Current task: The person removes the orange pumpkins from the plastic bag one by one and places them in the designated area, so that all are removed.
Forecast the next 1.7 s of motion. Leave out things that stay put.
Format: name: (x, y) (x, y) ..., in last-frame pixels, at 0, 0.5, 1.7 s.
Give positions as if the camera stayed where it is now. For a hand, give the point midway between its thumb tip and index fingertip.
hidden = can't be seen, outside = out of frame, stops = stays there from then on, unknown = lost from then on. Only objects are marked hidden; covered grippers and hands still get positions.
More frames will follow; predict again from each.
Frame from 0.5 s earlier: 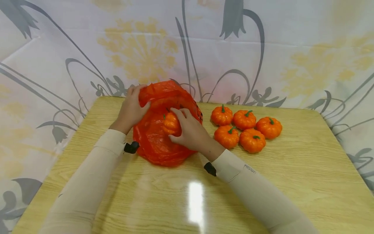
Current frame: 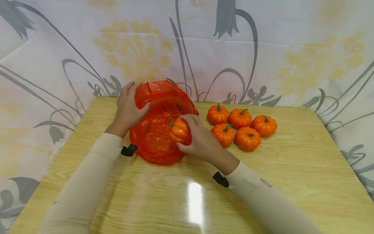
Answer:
small orange pumpkin: (181, 131) (204, 148) (231, 164)
left hand: (148, 93) (148, 104) (157, 133)
right hand: (180, 130) (207, 148) (241, 164)

